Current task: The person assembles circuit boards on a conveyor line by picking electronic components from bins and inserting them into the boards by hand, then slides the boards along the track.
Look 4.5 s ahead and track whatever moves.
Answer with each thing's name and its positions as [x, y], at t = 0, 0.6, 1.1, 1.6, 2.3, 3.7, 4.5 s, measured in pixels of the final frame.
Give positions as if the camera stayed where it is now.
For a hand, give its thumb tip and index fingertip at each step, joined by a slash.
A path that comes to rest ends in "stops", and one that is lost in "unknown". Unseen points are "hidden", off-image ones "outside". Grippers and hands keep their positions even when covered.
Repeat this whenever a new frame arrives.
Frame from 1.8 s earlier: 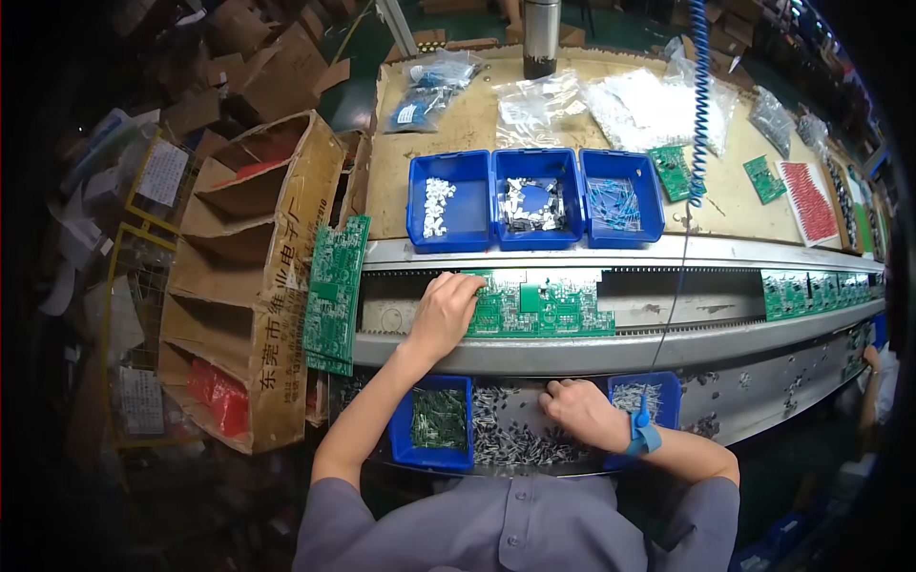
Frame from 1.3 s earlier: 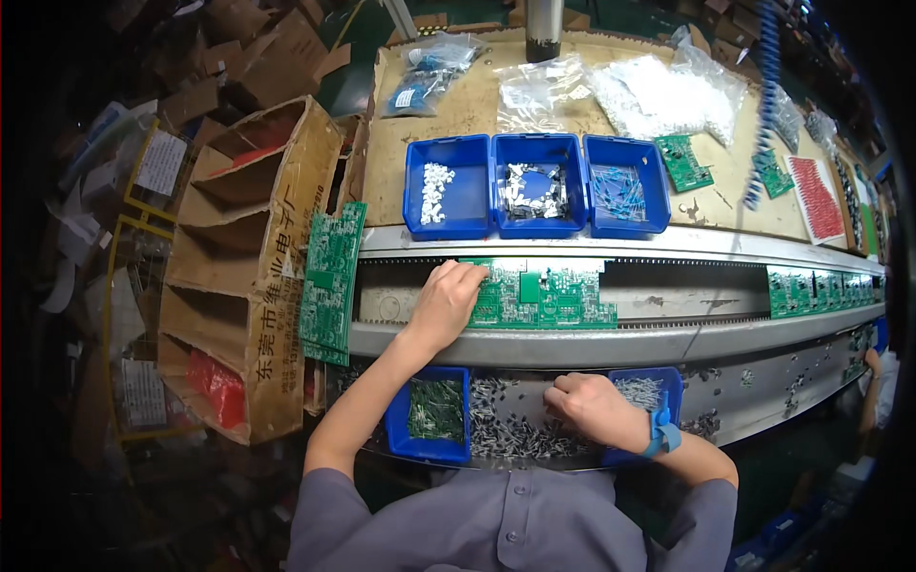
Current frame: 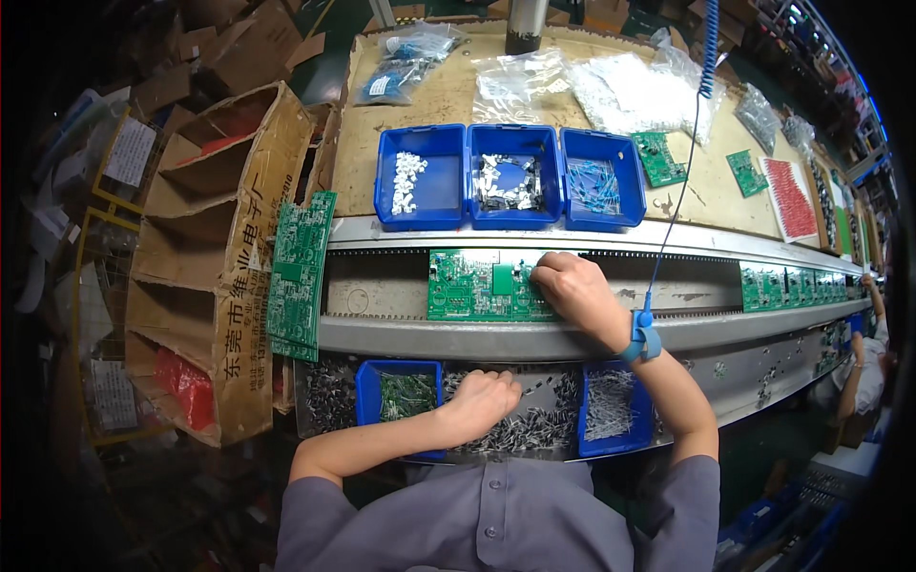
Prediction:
left hand: [494, 399]/[501, 392] [483, 377]/[483, 369] [446, 290]/[451, 278] [451, 277]/[461, 261] [504, 359]/[503, 355] [472, 343]/[478, 339] [438, 279]/[441, 270]
right hand: [541, 285]/[539, 280] [541, 283]/[542, 275] [539, 388]/[534, 381] [539, 393]/[534, 384] [551, 285]/[540, 278] [534, 400]/[532, 394] [525, 399]/[524, 394]

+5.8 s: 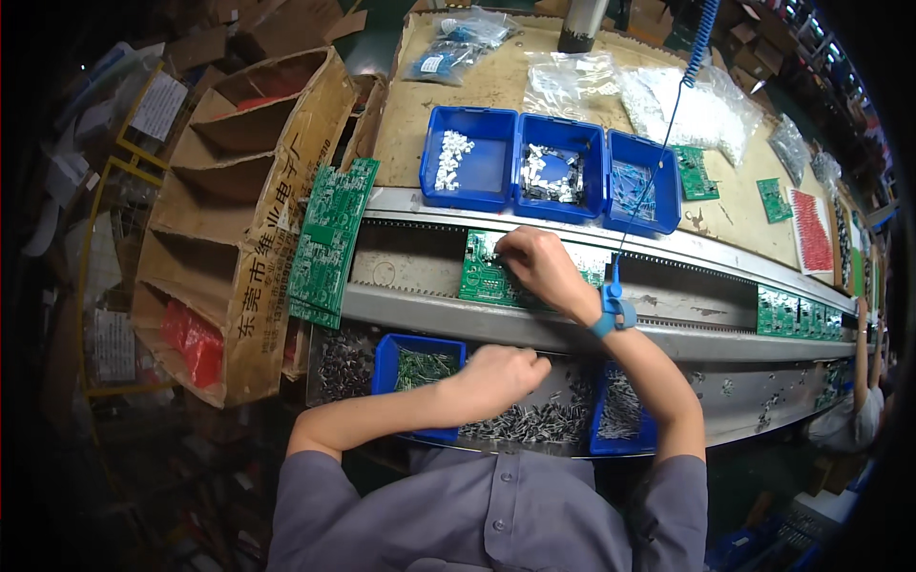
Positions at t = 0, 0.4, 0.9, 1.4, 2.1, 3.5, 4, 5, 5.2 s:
left hand: [527, 384]/[527, 373] [529, 391]/[532, 386] [534, 394]/[540, 388] [535, 388]/[540, 377] [548, 265]/[557, 262] [553, 269]/[559, 263] [542, 283]/[554, 259] [426, 387]/[426, 384] [424, 384]/[424, 381]
right hand: [509, 258]/[500, 250] [504, 256]/[497, 248] [500, 265]/[496, 258] [508, 279]/[499, 260] [547, 397]/[548, 391] [601, 281]/[602, 273] [582, 269]/[575, 259] stops

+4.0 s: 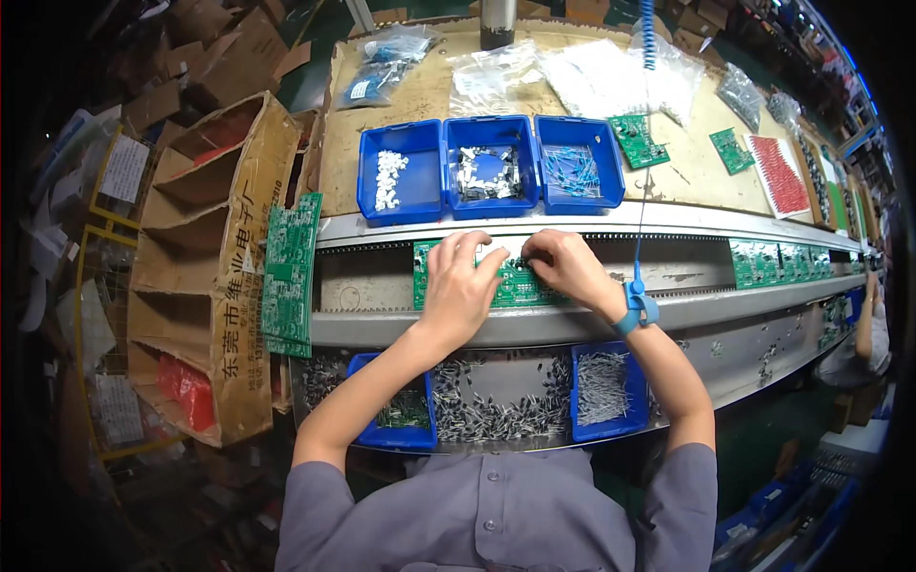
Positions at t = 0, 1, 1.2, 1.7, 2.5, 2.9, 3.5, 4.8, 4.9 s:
left hand: [496, 282]/[502, 255] [406, 400]/[406, 397] [403, 397]/[403, 394] [403, 385]/[403, 377] [519, 283]/[516, 278] [519, 284]/[516, 281] [517, 286]/[514, 282] [443, 366]/[438, 357] [429, 382]/[424, 372]
right hand: [537, 260]/[527, 251] [532, 262]/[528, 257] [533, 262]/[527, 257] [541, 280]/[532, 268] [600, 394]/[600, 392] [599, 400]/[597, 390] [600, 397]/[597, 391] [556, 297]/[549, 286] [552, 293]/[545, 283]

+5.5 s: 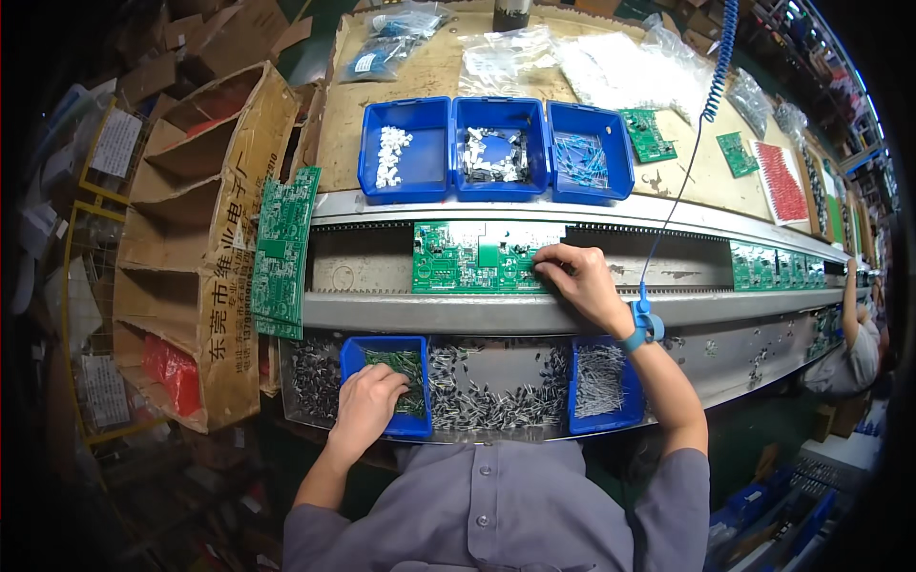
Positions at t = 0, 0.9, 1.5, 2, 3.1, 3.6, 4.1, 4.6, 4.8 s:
left hand: [403, 390]/[403, 382] [390, 376]/[390, 370] [399, 375]/[393, 372] [397, 351]/[397, 340] [437, 275]/[435, 271] [437, 276]/[439, 274] [399, 296]/[394, 283] [341, 379]/[334, 352] [342, 375]/[338, 353]
right hand: [541, 268]/[537, 258] [539, 278]/[535, 272] [598, 329]/[598, 316] [596, 362]/[595, 356] [625, 335]/[626, 326] [548, 279]/[541, 269] [458, 269]/[454, 260] stops

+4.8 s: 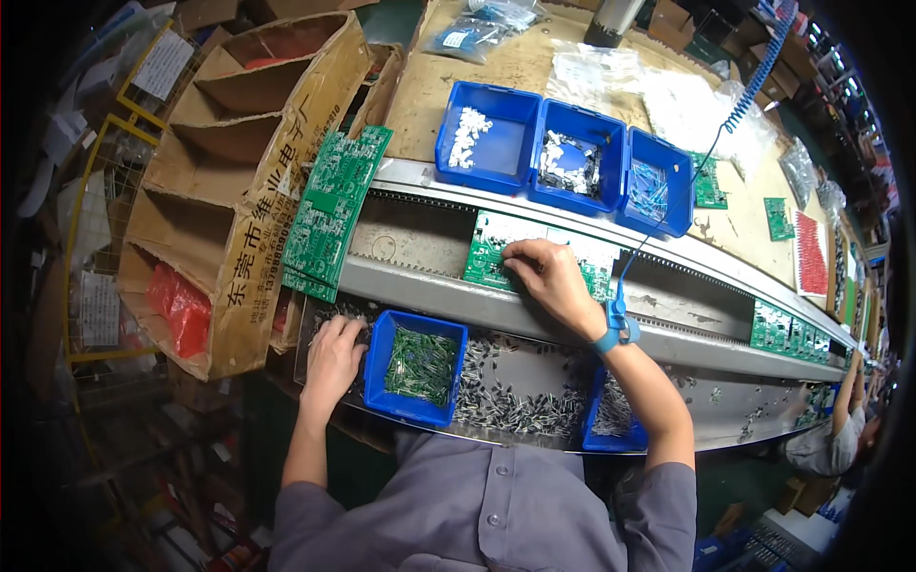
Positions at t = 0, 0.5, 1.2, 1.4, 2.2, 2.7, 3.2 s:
left hand: [361, 347]/[362, 323] [343, 341]/[343, 332] [407, 304]/[411, 295] [468, 279]/[472, 271] [517, 272]/[521, 268] [516, 277]/[521, 272] [495, 275]/[505, 251]
right hand: [509, 263]/[506, 254] [507, 269]/[504, 264] [505, 274]/[501, 269] [567, 299]/[563, 276] [647, 428]/[651, 419] [660, 421]/[662, 412] [622, 316]/[625, 307]

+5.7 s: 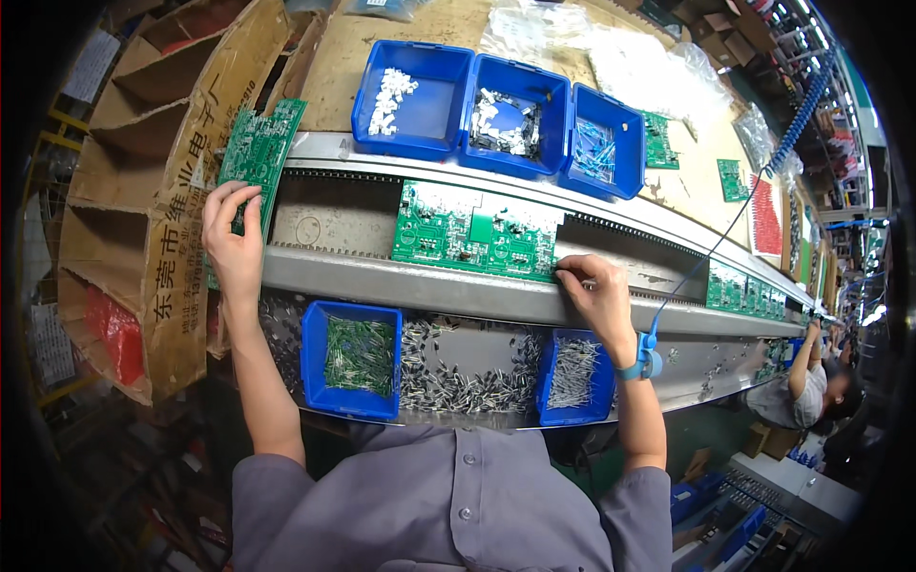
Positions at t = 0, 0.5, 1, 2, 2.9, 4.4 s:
green circuit board: [478, 230] [478, 230] [478, 230] [477, 230] [641, 265] [641, 265]
green circuit board: [253, 186] [253, 186] [253, 186] [250, 188] [403, 206] [491, 232]
right hand: [561, 272]/[561, 263] [562, 272]/[564, 265] [562, 274]/[565, 267] [559, 276]/[551, 259] [599, 288]/[588, 272] [404, 120]/[408, 117]

